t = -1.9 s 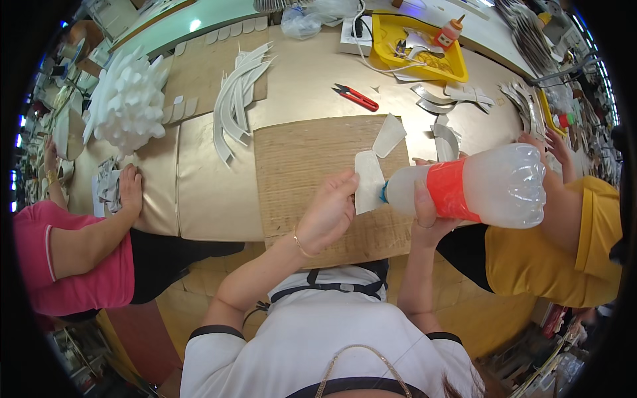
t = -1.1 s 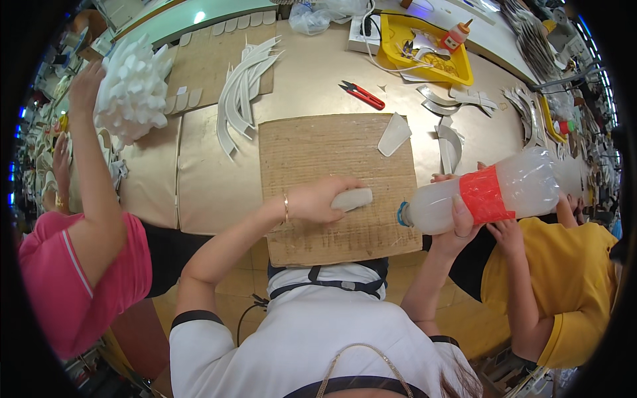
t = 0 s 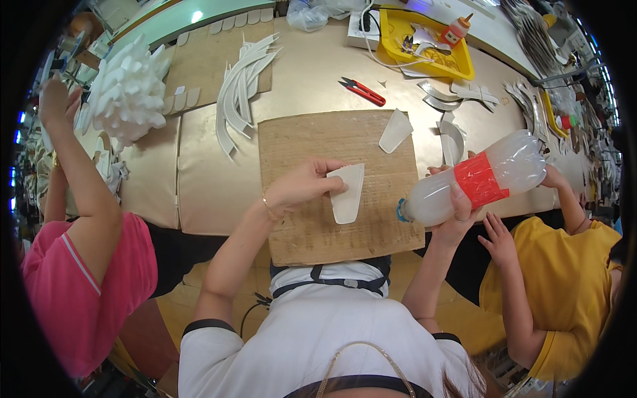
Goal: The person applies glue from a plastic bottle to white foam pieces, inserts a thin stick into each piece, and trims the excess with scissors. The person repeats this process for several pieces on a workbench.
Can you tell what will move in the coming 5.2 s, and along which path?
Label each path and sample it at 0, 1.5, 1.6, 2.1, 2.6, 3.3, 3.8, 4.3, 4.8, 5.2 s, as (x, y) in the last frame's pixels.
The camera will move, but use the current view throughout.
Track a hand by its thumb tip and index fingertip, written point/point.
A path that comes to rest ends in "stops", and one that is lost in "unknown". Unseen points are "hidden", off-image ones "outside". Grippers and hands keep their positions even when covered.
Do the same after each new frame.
plastic glue bottle with red label: (476, 181) (479, 179) (473, 182) (457, 202) (468, 195) (491, 237) (501, 234) (500, 234) (501, 237) (502, 246)
small tapered white foam piece: (346, 193) (375, 204) (375, 193) (377, 178) (377, 173) (348, 125) stops
long flared white foam piece: (452, 141) (452, 141) (452, 141) (452, 141) (452, 141) (452, 141) (452, 141) (452, 141) (459, 180) (499, 132)
left hand: (344, 185)/(357, 173) (378, 195)/(385, 192) (380, 186)/(387, 183) (376, 171)/(382, 167) (378, 168)/(384, 160) (346, 110)/(346, 88) (419, 101)/(421, 97) (446, 137)/(455, 132) (442, 177)/(451, 175) (491, 136)/(496, 131)
right hand: (448, 186)/(469, 156) (457, 175)/(484, 153) (438, 180)/(474, 155) (408, 202)/(457, 167) (422, 195)/(465, 166) (474, 236)/(486, 220) (490, 234)/(495, 219) (490, 233)/(494, 219) (492, 237)/(494, 224) (494, 245)/(502, 229)

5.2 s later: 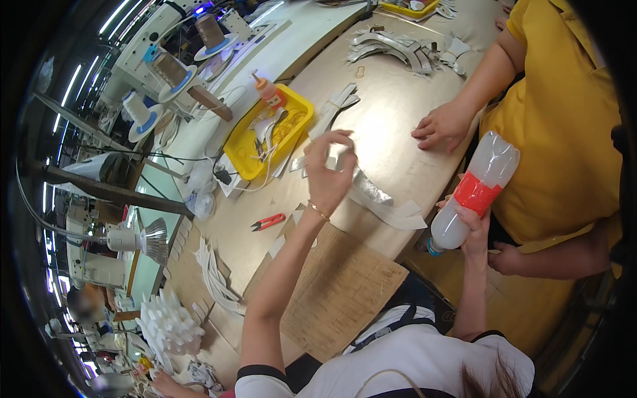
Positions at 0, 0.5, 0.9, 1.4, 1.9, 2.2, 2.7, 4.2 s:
plastic glue bottle with red label: (475, 194) (466, 205) (407, 223) (407, 233) (469, 160) (516, 163) (503, 176) (385, 229)
long flared white foam piece: (335, 157) (362, 276) (364, 300) (365, 303) (349, 290) (339, 284) (343, 283) (334, 289)
left hand: (352, 150)/(349, 141) (354, 254)/(364, 241) (354, 277)/(366, 266) (352, 274)/(366, 264) (328, 266)/(343, 254) (317, 263)/(333, 257) (325, 270)/(335, 258) (315, 274)/(328, 258)
right hand: (460, 210)/(463, 176) (448, 231)/(449, 179) (373, 245)/(395, 184) (372, 255)/(395, 189) (486, 156)/(445, 140) (532, 146)/(513, 140) (520, 159)/(504, 154) (382, 252)/(369, 208)

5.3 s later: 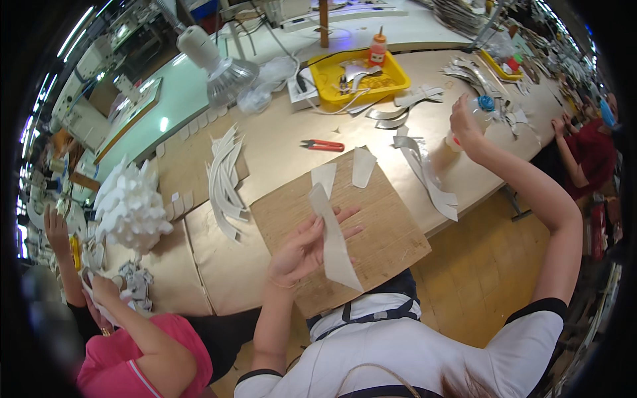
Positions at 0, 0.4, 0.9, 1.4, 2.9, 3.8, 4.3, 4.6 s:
long flared white foam piece: (334, 242) (333, 237) (325, 243) (325, 243) (325, 245) (323, 251) (326, 245) (325, 253)
left hand: (318, 220)/(337, 207) (316, 217)/(332, 203) (305, 220)/(323, 207) (305, 222)/(324, 209) (351, 309)/(338, 263) (346, 323)/(341, 277) (340, 315)/(337, 264) (327, 336)/(329, 289)
right hand: (469, 130)/(463, 117) (478, 128)/(463, 115) (462, 121)/(436, 110) (465, 117)/(441, 105) (332, 222)/(318, 183) stops

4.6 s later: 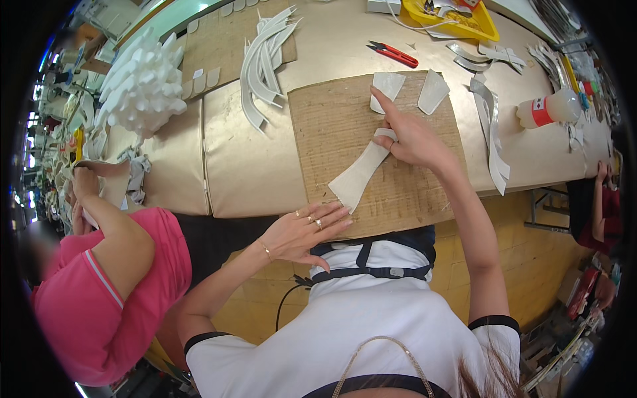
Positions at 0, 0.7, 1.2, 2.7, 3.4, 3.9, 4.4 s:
long flared white foam piece: (359, 173) (373, 150) (393, 168) (328, 146) stops
left hand: (331, 270)/(351, 217) (383, 226)/(387, 163) (351, 218)/(333, 186) (401, 210)/(395, 163) (398, 218)/(396, 161) (401, 224)/(416, 177) (414, 229)/(433, 191)
right hand: (380, 140)/(377, 89) (380, 140)/(378, 85) (434, 161)/(456, 125) (432, 179)/(457, 157) (418, 227)/(440, 195) (519, 194)/(492, 162) (537, 172)/(514, 136)

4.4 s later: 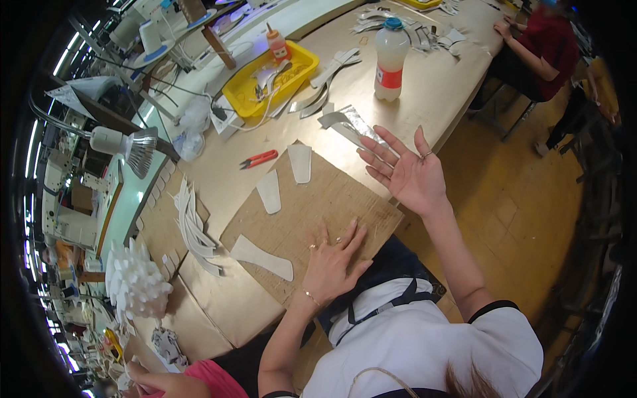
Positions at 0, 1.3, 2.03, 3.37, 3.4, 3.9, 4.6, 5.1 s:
long flared white foam piece: (261, 259) (261, 259) (266, 265) (312, 259) (302, 260) (230, 334) (220, 360) (326, 206)
brown cardboard sheet: (311, 225) (311, 225) (311, 225) (311, 225) (311, 225) (348, 209) (329, 209) (313, 225)
left hand: (370, 265)/(362, 226) (244, 259)/(234, 249) (244, 258)/(233, 256) (277, 289)/(270, 285) (270, 294)/(262, 290) (226, 344)/(221, 334) (223, 368)/(211, 358) (324, 207)/(321, 204)
right hand: (420, 128)/(374, 129) (380, 195)/(382, 172) (392, 151)/(397, 124) (405, 191)/(408, 189) (400, 201)/(404, 198) (439, 202)/(440, 180) (428, 197)/(428, 178) (387, 208)/(390, 185)

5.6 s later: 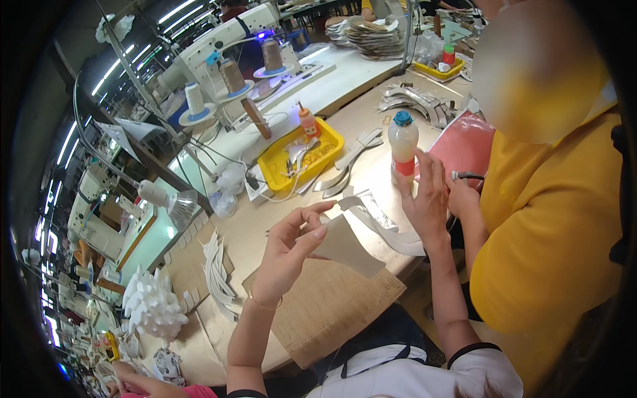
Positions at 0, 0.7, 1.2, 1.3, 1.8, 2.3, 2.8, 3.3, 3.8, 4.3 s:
small tapered white foam piece: (295, 247) (295, 247) (295, 247) (295, 247) (295, 247) (295, 247) (295, 247) (298, 250) (284, 274) (297, 297)
small tapered white foam piece: (321, 230) (321, 230) (321, 230) (321, 230) (321, 230) (321, 230) (321, 230) (333, 247) (298, 265) (308, 305)
long flared white foam piece: (345, 247) (353, 226) (393, 246) (400, 235) (455, 168) (423, 223) (415, 209) stops
left hand: (322, 228)/(318, 233) (334, 209)/(331, 214) (375, 221)/(375, 223) (368, 230)/(368, 220) (270, 284)/(268, 274) (281, 295)/(274, 285) (275, 287)/(270, 280) (299, 251)/(293, 240) (290, 275)/(289, 272) (294, 299)/(294, 287)
right hand: (399, 175)/(413, 147) (404, 169)/(409, 158) (405, 243)/(399, 239) (416, 232)/(411, 231) (465, 161)/(460, 161) (431, 220)/(431, 218) (393, 220)/(391, 211) (327, 234)/(327, 223) (294, 257)/(298, 250) (326, 277)/(334, 260)

